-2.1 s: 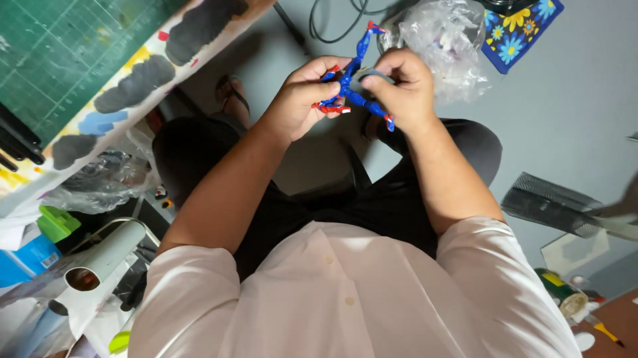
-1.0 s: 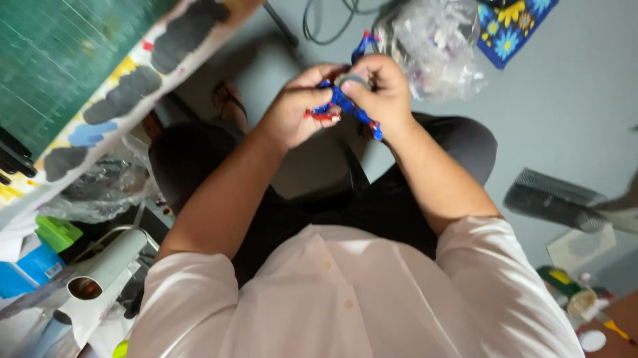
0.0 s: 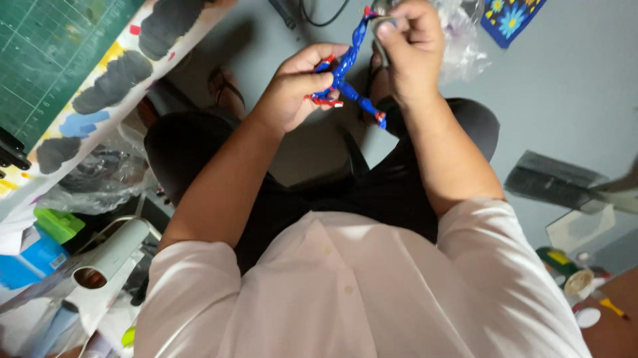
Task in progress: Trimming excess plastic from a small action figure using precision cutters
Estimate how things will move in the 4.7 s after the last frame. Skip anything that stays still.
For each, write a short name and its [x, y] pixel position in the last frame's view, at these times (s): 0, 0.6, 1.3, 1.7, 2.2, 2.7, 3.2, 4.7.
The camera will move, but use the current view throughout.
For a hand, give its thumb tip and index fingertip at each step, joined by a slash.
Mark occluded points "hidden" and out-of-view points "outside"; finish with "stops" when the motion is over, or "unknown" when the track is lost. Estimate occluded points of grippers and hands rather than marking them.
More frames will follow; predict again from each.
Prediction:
red and blue action figure: [338, 82] [338, 79] [343, 86] [341, 84] [339, 89] [347, 92] [334, 85] [318, 70]
small gray sanding pad: [388, 25] [370, 44] [360, 56] [356, 64] [366, 53] [362, 64] [361, 46] [338, 40]
left hand: [331, 79]/[347, 51] [333, 80]/[346, 50] [336, 88]/[353, 60] [334, 85]/[350, 55] [330, 87]/[350, 60] [345, 83]/[352, 68] [342, 81]/[347, 78] [322, 89]/[334, 79]
right hand: [382, 25]/[397, 19] [365, 49]/[377, 41] [354, 57]/[361, 49] [346, 68]/[352, 60] [360, 52]/[370, 56] [355, 65]/[359, 58] [357, 45]/[361, 38] [351, 62]/[337, 35]

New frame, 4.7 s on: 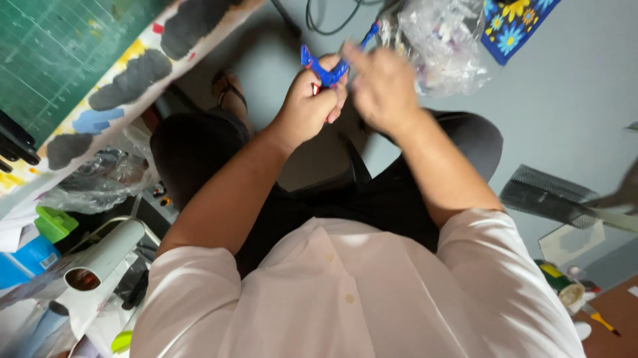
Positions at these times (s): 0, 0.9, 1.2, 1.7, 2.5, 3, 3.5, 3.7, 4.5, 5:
small gray sanding pad: [348, 50] [344, 53] [355, 39] [356, 35] [363, 34] [360, 41] [359, 42] [343, 57] [357, 43] [351, 55]
left hand: [331, 97]/[344, 88] [330, 98]/[339, 93] [335, 96]/[340, 90] [332, 89]/[349, 74] [334, 68]/[356, 66] [330, 66]/[354, 68] [326, 68]/[352, 69] [328, 68]/[344, 60] [331, 62]/[347, 80] [327, 65]/[346, 92]
right hand: [360, 71]/[348, 45] [357, 74]/[343, 49] [364, 65]/[356, 34] [366, 61]/[360, 30] [373, 63]/[365, 32] [374, 64]/[362, 36] [373, 67]/[361, 40] [358, 81]/[343, 56] [373, 65]/[362, 41] [366, 81]/[349, 60]

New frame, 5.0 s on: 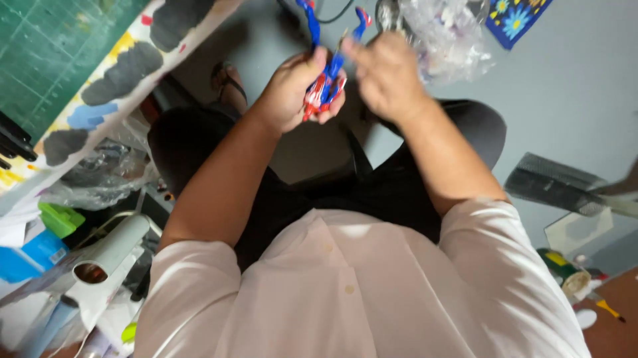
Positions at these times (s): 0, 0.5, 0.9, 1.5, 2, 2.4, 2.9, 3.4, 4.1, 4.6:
red and blue action figure: [329, 73] [330, 78] [332, 78] [326, 70] [327, 77] [333, 79] [336, 64] [335, 62] [332, 59] [349, 88]
small gray sanding pad: [347, 41] [337, 58] [346, 49] [334, 56] [335, 62] [385, 34] [382, 43] [349, 43] [354, 37] [390, 20]
left hand: [322, 51]/[343, 79] [326, 52]/[342, 83] [323, 49]/[342, 86] [321, 42]/[344, 84] [324, 47]/[341, 84] [331, 59]/[337, 87] [343, 71]/[339, 70] [334, 71]/[335, 60] [335, 69]/[332, 60] [352, 75]/[356, 67]
right hand: [363, 67]/[346, 45] [356, 80]/[337, 59] [362, 68]/[347, 46] [349, 78]/[336, 58] [351, 83]/[337, 62] [401, 54]/[394, 21] [388, 66]/[387, 42] [356, 65]/[353, 45] [358, 58]/[355, 37] [396, 34]/[404, 5]

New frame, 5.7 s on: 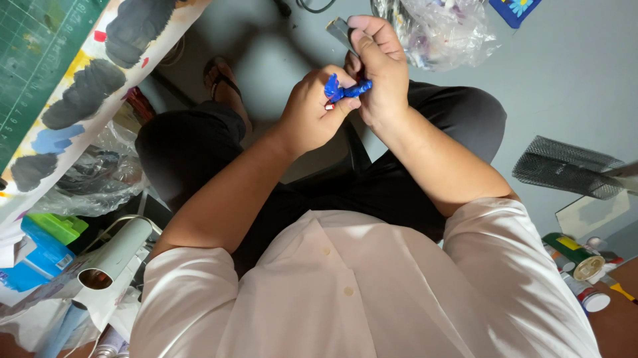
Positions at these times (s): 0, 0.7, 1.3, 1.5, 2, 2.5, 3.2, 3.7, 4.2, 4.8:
red and blue action figure: [339, 92] [304, 67] [303, 60] [306, 62] [314, 66] [307, 66] [301, 62] [304, 65] [304, 65] [302, 60]
small gray sanding pad: [342, 33] [338, 52] [331, 48] [331, 48] [366, 15] [335, 42] [330, 40] [348, 22] [338, 37] [334, 41]
left hand: [353, 100]/[349, 87] [325, 70]/[318, 58] [320, 63]/[313, 51] [322, 67]/[318, 53] [327, 72]/[328, 48] [326, 66]/[322, 56] [318, 60]/[315, 52] [324, 67]/[326, 58] [322, 65]/[323, 56] [321, 61]/[319, 51]
right hand: [358, 33]/[353, 24] [339, 80]/[341, 40] [339, 71]/[331, 42] [341, 71]/[335, 41] [374, 41]/[369, 10] [350, 68]/[339, 35] [345, 70]/[334, 37] [366, 54]/[355, 16] [354, 65]/[345, 34] [351, 73]/[339, 38]

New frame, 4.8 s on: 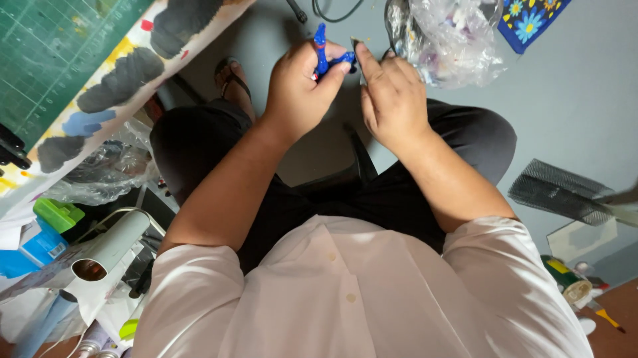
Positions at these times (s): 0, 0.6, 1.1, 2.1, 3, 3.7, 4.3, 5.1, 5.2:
red and blue action figure: [326, 66] [324, 66] [321, 69] [326, 80] [333, 72] [323, 69] [332, 65] [345, 97] [343, 89]
small gray sanding pad: [357, 50] [351, 47] [362, 64] [383, 63] [355, 55] [364, 41] [361, 41] [378, 20] [404, 21]
left hand: [344, 69]/[343, 58] [340, 67]/[340, 58] [342, 72]/[341, 62] [352, 85]/[350, 75] [342, 78]/[329, 75] [339, 72]/[339, 59] [338, 55]/[340, 42] [357, 86]/[363, 82] [350, 75]/[360, 70]
right hand: [370, 82]/[363, 47] [364, 78]/[357, 46] [378, 91]/[366, 60] [391, 80]/[385, 57] [365, 73]/[354, 54] [376, 64]/[363, 36] [369, 61]/[372, 34] [392, 33]/[383, 15] [413, 41]/[411, 11]

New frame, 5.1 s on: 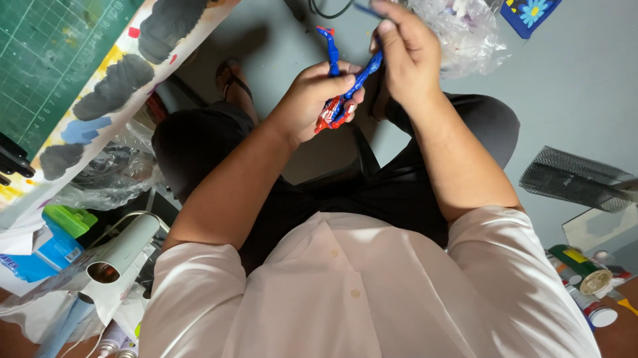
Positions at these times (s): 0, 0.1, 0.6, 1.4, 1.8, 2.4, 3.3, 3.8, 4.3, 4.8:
red and blue action figure: [342, 92] [339, 84] [328, 80] [325, 75] [328, 80] [329, 78] [328, 78] [324, 71] [331, 74] [328, 74]
small gray sanding pad: [371, 12] [396, 12] [358, 50] [352, 44] [353, 39] [353, 33] [351, 36] [351, 40] [349, 32] [348, 32]
left hand: [353, 80]/[359, 76] [345, 69]/[356, 63] [331, 66]/[338, 63] [333, 60]/[337, 53] [334, 62]/[340, 58] [332, 61]/[340, 55] [333, 63]/[341, 54] [326, 55]/[333, 47] [333, 61]/[338, 52] [341, 65]/[340, 55]
right hand: [386, 24]/[376, 7] [407, 31]/[403, 1] [357, 74]/[356, 50] [361, 68]/[350, 47] [363, 64]/[351, 44] [362, 58]/[351, 38] [359, 63]/[348, 42] [362, 63]/[349, 46] [364, 56]/[346, 38] [365, 59]/[346, 38]

